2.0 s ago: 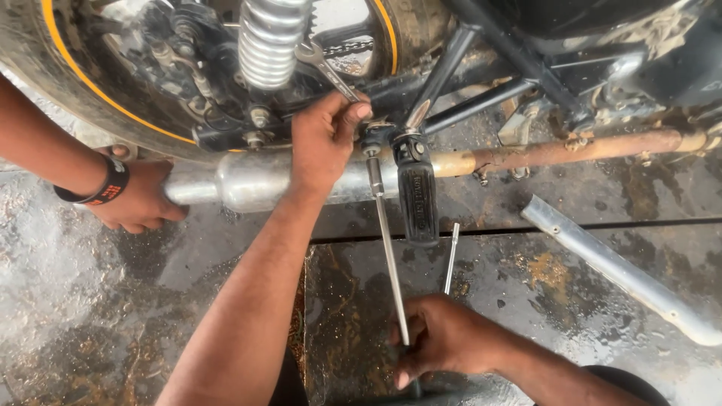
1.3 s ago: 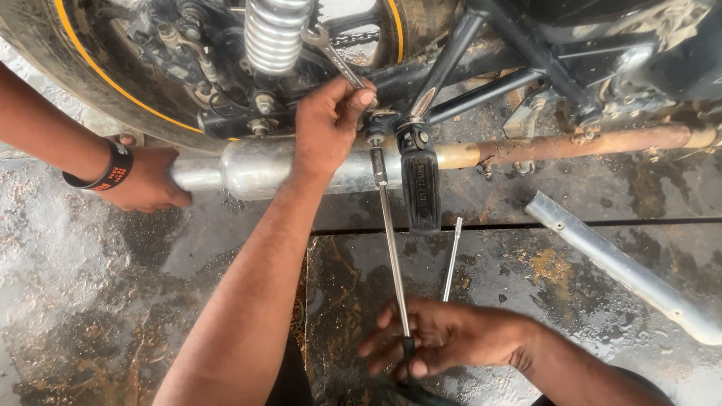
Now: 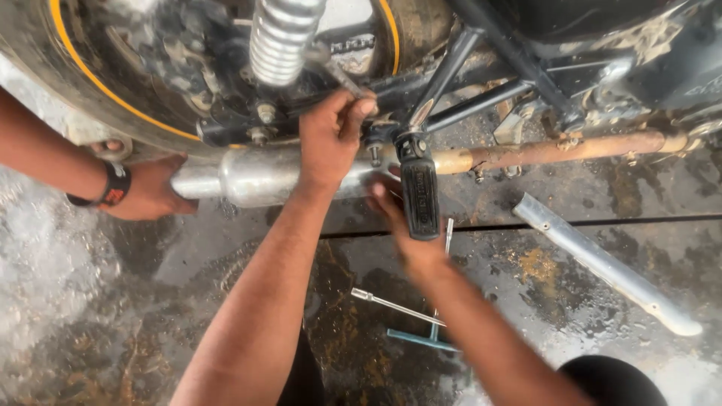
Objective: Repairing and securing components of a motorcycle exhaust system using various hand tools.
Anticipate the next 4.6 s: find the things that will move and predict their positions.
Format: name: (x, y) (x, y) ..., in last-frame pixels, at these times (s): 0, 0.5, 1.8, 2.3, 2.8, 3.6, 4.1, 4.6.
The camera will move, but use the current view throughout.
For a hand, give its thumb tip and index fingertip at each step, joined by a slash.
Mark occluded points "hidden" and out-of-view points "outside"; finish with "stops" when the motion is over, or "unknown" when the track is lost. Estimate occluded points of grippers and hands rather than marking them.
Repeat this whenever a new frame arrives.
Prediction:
silver open-end spanner: (338, 74) (320, 103) (436, 298) (431, 307) (426, 316) (380, 299) (367, 306) (370, 299)
mounting bolt with washer: (375, 155) (352, 252) (523, 287) hidden hidden (486, 333) (462, 337) (440, 341)
left hand: (374, 106)/(373, 102) (360, 130)/(361, 130) (487, 282)/(483, 267) (493, 311)/(507, 288) (479, 315)/(477, 301) (439, 301)/(425, 295) (427, 317)/(415, 314) (423, 314)/(414, 313)
right hand: (373, 201)/(379, 193) (367, 264)/(367, 261) (491, 307)/(482, 273) (473, 315)/(466, 296) (472, 327)/(477, 300) (473, 353)/(476, 329) (448, 341)/(467, 328) (452, 363)/(450, 350)

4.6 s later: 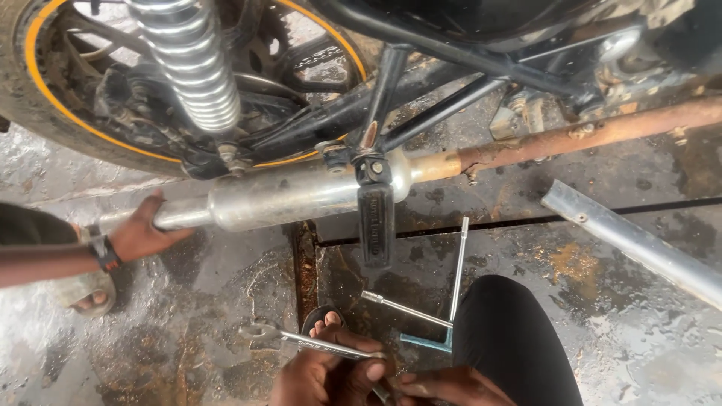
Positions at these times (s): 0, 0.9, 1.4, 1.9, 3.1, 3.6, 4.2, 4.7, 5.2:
silver open-end spanner: (322, 344) (380, 336) hidden hidden (393, 355) (370, 334) (387, 372) (405, 383) (515, 325)
mounting bolt with washer: (384, 391) hidden hidden (444, 376) (426, 386) (428, 380) (435, 389) hidden hidden
left hand: (374, 358)/(370, 354) (406, 376)/(408, 363) unknown
right hand: (416, 404)/(417, 389) (429, 385)/(422, 362) (434, 380)/(425, 365) (462, 396)/(475, 386) (455, 383)/(439, 369) unknown

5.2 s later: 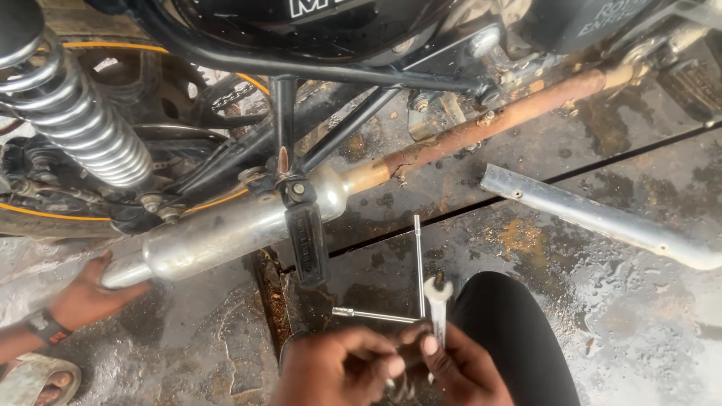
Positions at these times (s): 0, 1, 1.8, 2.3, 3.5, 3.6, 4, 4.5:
silver open-end spanner: (438, 321) (520, 260) (527, 265) stops
left hand: (401, 370)/(393, 366) outside/(387, 373) (150, 281)/(129, 239) (167, 283)/(156, 251) (159, 281)/(148, 248) (155, 280)/(149, 243) (146, 287)/(148, 251) (147, 281)/(140, 250)
right hand: (425, 350)/(412, 348) (516, 266)/(514, 267) (438, 333)/(436, 320) (467, 271)/(469, 265) (318, 205)/(315, 207) (310, 200)/(307, 196) (298, 196)/(302, 169) (328, 239)/(326, 234)

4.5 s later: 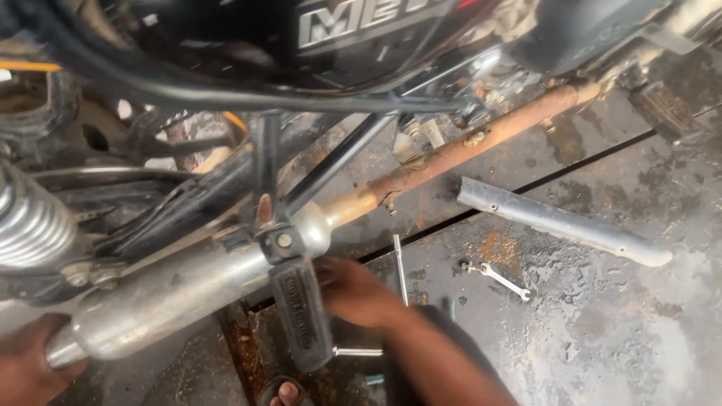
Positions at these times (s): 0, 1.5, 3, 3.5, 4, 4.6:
green T-handle socket wrench: (367, 352) (501, 276) (458, 298) (406, 316) (387, 344) (387, 344)
blue T-handle socket wrench: (403, 284) (403, 284) (403, 284) (403, 284) (411, 292) (459, 292)
silver exhaust muffler: (192, 288) (209, 276) stops
left hand: (85, 356)/(72, 320) (378, 270)/(357, 284) (377, 233)/(353, 267) (425, 255)/(397, 255) (381, 233)/(381, 228) (344, 189)/(350, 185)
right hand: (312, 284)/(307, 275) (518, 322)/(498, 298) (481, 335)/(473, 318) (426, 368)/(413, 358) (407, 330)/(428, 314) (496, 325)/(481, 303)

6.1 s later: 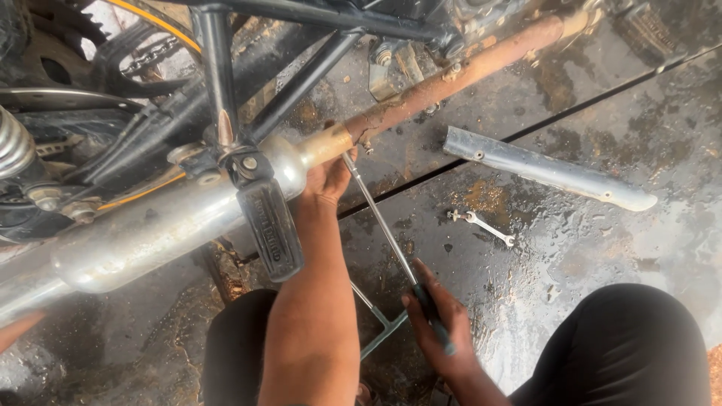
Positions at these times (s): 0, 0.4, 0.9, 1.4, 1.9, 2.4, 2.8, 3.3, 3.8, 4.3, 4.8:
blue T-handle socket wrench: (389, 237) (386, 232) (401, 247) (391, 227) (388, 226) (385, 230) (384, 225) stops
left hand: (321, 129)/(332, 126) (322, 127)/(330, 123) (315, 127)/(332, 124) (329, 131)/(333, 130) (332, 129)/(339, 132) (336, 130)/(341, 130) (330, 135)/(342, 133) stops
right hand: (411, 291)/(416, 262) (411, 308)/(417, 278) (410, 305)/(420, 286) (429, 283)/(417, 286) (422, 276)/(409, 282) (415, 286)/(417, 275) (441, 338)/(389, 271) (422, 293)/(414, 293) (415, 298)/(410, 289) (415, 294)/(415, 282) (414, 297)/(420, 285)

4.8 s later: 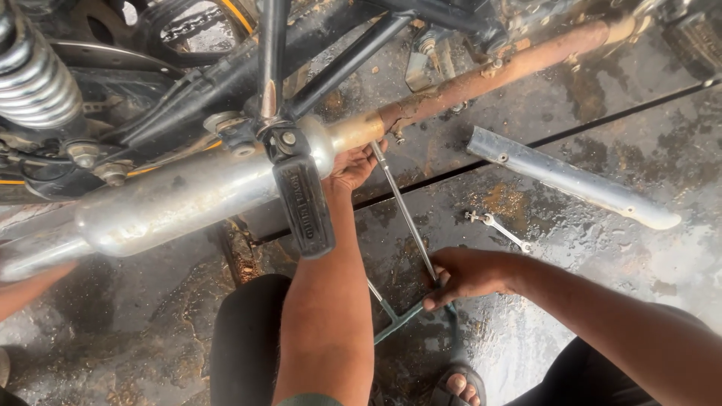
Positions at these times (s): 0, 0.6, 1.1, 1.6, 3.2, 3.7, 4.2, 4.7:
blue T-handle socket wrench: (410, 222) (406, 218) (407, 213) (405, 212) hidden (464, 269) stops
left hand: (361, 131)/(368, 129) (360, 127)/(367, 125) (360, 121)/(366, 122) (357, 115)/(368, 120) (274, 233)/(279, 218) (389, 211)/(425, 203) (365, 231)/(392, 208) unknown
right hand: (430, 305)/(436, 293) (422, 290)/(415, 283) (418, 289)/(425, 280) (424, 292)/(432, 288) unknown

